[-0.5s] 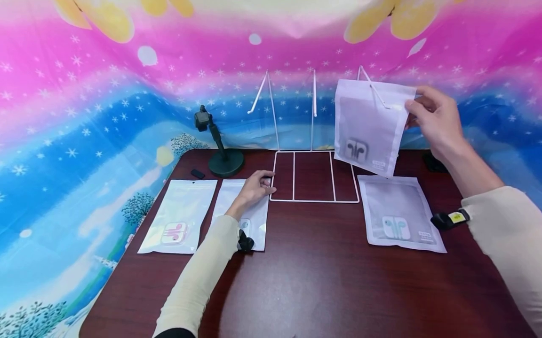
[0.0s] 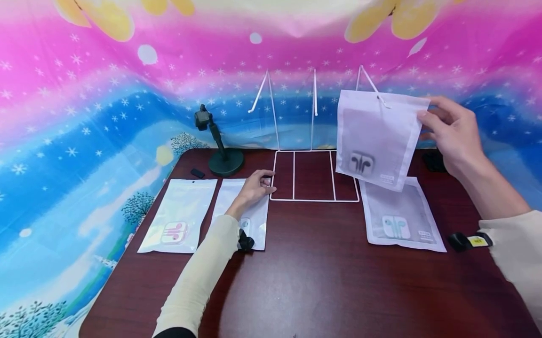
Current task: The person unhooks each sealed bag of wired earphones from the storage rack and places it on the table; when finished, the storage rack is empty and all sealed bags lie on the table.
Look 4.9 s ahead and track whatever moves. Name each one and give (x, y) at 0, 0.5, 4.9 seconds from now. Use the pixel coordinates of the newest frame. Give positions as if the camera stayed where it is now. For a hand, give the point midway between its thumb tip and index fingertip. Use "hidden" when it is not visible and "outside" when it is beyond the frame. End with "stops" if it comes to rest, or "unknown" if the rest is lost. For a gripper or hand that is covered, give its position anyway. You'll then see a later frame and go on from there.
sealed bag of black earphones: (379, 138) (387, 152) (471, 221)
right hand: (410, 107) (425, 113) (489, 182)

